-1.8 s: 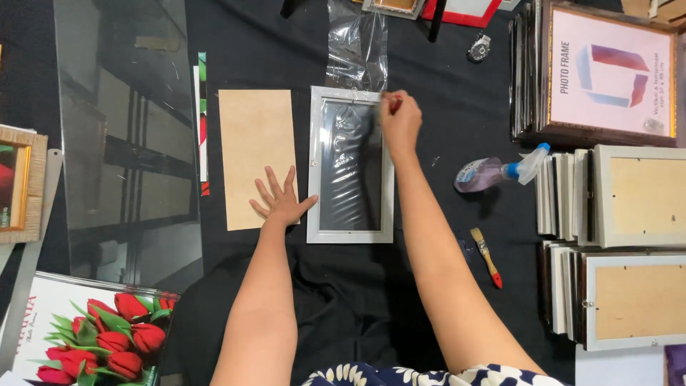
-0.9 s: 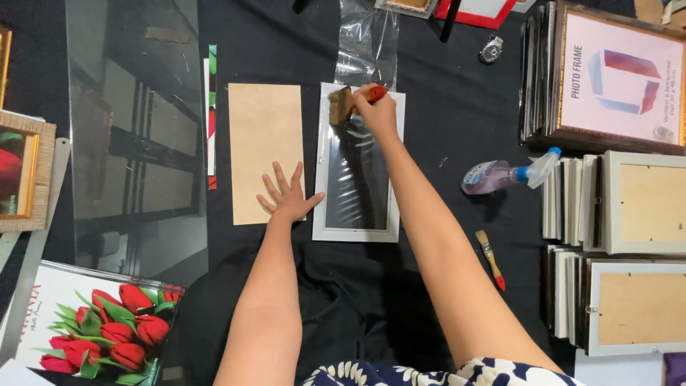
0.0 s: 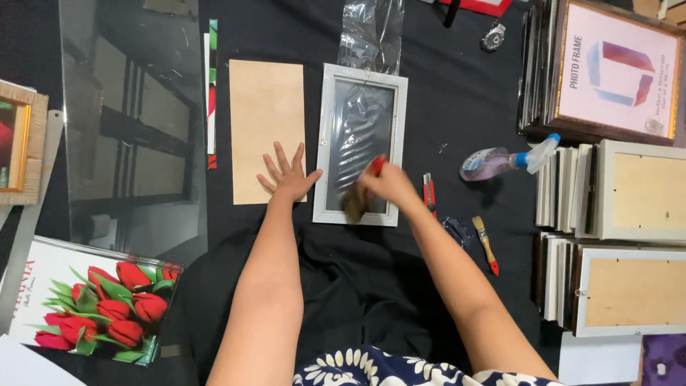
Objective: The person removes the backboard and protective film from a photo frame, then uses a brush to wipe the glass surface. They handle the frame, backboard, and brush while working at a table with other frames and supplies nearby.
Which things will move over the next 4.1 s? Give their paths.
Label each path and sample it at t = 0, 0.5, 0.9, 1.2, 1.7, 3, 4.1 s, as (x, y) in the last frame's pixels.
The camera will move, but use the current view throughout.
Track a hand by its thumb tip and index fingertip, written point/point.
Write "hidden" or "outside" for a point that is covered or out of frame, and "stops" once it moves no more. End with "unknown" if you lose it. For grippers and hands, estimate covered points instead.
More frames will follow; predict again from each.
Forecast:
wide brush with red-tipped handle: (362, 191) (390, 122) (399, 173) (389, 197) (364, 184) (351, 97) (340, 118)
right hand: (366, 171)/(370, 179) (387, 121)/(392, 122) (395, 174)/(399, 176) (385, 194)/(389, 196) (369, 184)/(371, 184) (351, 107)/(348, 102) (343, 126)/(344, 121)

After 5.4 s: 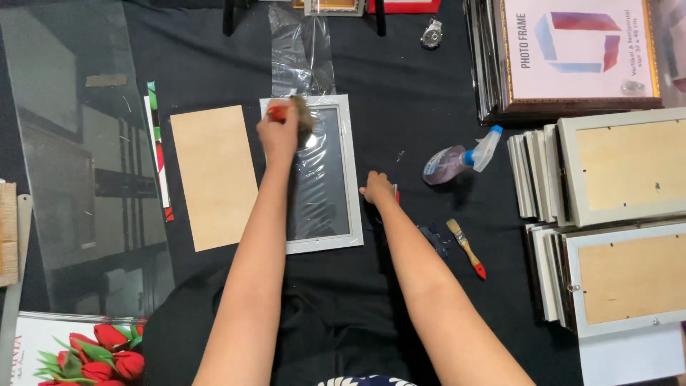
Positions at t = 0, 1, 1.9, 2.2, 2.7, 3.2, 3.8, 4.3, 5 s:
wide brush with red-tipped handle: (290, 116) (297, 137) (252, 179) (257, 196) (279, 218) (302, 219) (275, 182) (280, 183) (287, 182)
left hand: (295, 110)/(294, 107) (289, 129)/(284, 131) (263, 187)/(261, 184) (265, 203)/(263, 197) (283, 221)/(280, 213) (299, 217)/(294, 214) (278, 176)/(272, 173) (281, 179)/(284, 172) (292, 179)/(288, 171)

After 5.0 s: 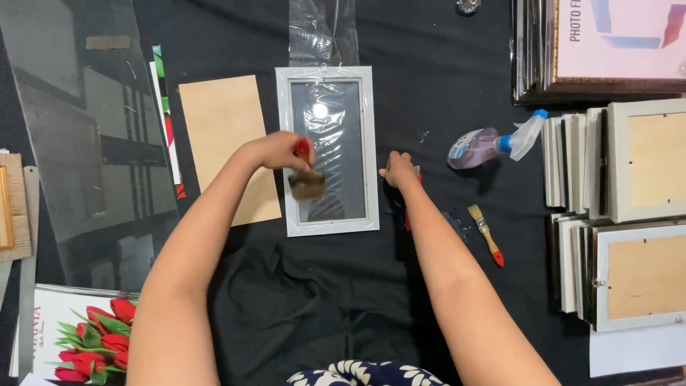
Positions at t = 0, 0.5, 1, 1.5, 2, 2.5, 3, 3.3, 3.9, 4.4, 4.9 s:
wide brush with red-tipped handle: (305, 172) (335, 179) (336, 149) (347, 102) (341, 73) (335, 99) (328, 56) (323, 77) (285, 102) (335, 173) (296, 199)
left hand: (310, 169)/(306, 159) (336, 167)/(337, 163) (341, 139)/(341, 133) (350, 101)/(346, 91) (352, 86)/(347, 81) (345, 117)/(341, 109) (336, 67)/(330, 65) (325, 73)/(321, 75) (290, 101)/(284, 100) (328, 167)/(323, 164) (302, 203)/(300, 201)

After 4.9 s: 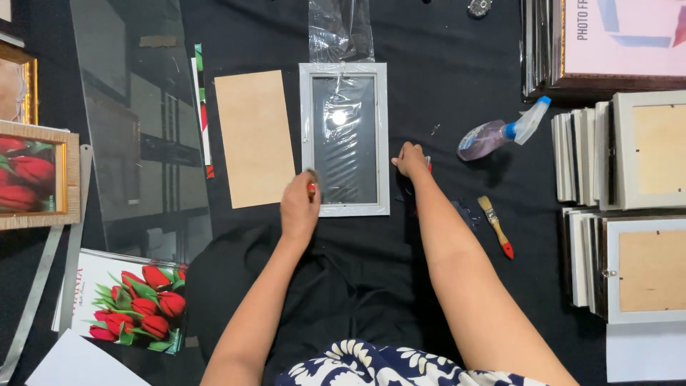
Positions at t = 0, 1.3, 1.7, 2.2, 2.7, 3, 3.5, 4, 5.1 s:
wide brush with red-tipped handle: (312, 186) (308, 157) (309, 134) (318, 109) (348, 98) (298, 77) (311, 73) (277, 114) (333, 134)
left hand: (316, 189)/(315, 186) (324, 171)/(322, 165) (326, 150)/(322, 144) (326, 112)/(323, 108) (350, 93)/(345, 89) (312, 89)/(309, 82) (320, 78)/(318, 73) (288, 119)/(280, 117) (317, 225)/(305, 168)
right hand: (392, 159)/(401, 158) (392, 159)/(403, 158) (393, 160)/(403, 159) (394, 161)/(404, 160) (394, 164)/(406, 156) (394, 165)/(407, 155) (394, 163)/(407, 156) (396, 163)/(405, 161) (331, 136)/(329, 132)

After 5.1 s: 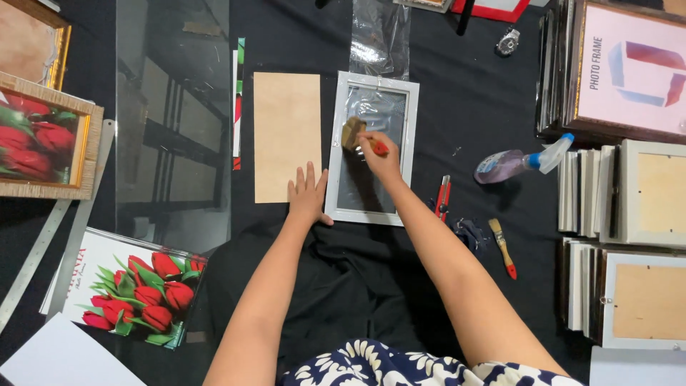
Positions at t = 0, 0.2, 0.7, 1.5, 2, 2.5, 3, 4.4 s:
wide brush with red-tipped handle: (362, 138) (360, 187) (376, 195) (425, 162) (411, 98) (406, 130) (400, 189) (411, 105)
left hand: (331, 225)/(326, 169) (331, 224)/(327, 163) (330, 223)/(331, 164) (336, 201)/(332, 147) (336, 203)/(334, 148) (335, 203)/(334, 148) (335, 203)/(333, 148) (331, 209)/(328, 148)
right hand: (360, 140)/(358, 136) (358, 189)/(358, 184) (374, 191)/(374, 189) (418, 164)/(420, 164) (408, 98)/(411, 102) (402, 126)/(404, 129) (400, 187)/(399, 185) (403, 102)/(403, 103)

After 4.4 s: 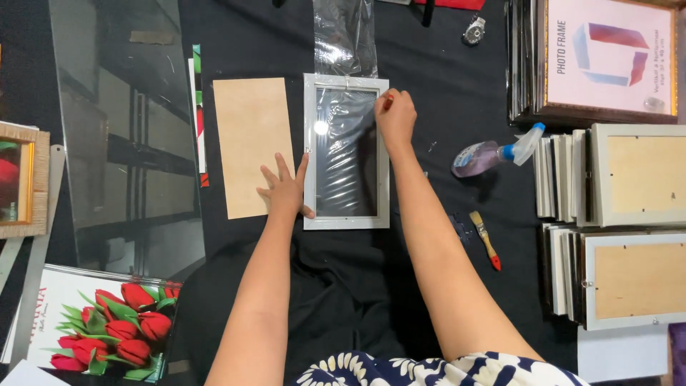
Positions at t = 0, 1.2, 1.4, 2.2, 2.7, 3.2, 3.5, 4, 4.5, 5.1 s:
wide brush with red-tipped handle: (386, 105) (340, 133) (341, 189) (375, 188) (335, 172) (344, 132) (357, 108) (360, 89) (349, 109) (397, 155)
right hand: (378, 102)/(378, 103) (338, 132)/(334, 128) (341, 189)/(338, 184) (368, 193)/(368, 190) (339, 171)/(339, 164) (345, 131)/(348, 126) (348, 111)/(352, 108) (358, 86)/(359, 84) (352, 108)/(355, 103) (385, 164)/(385, 160)

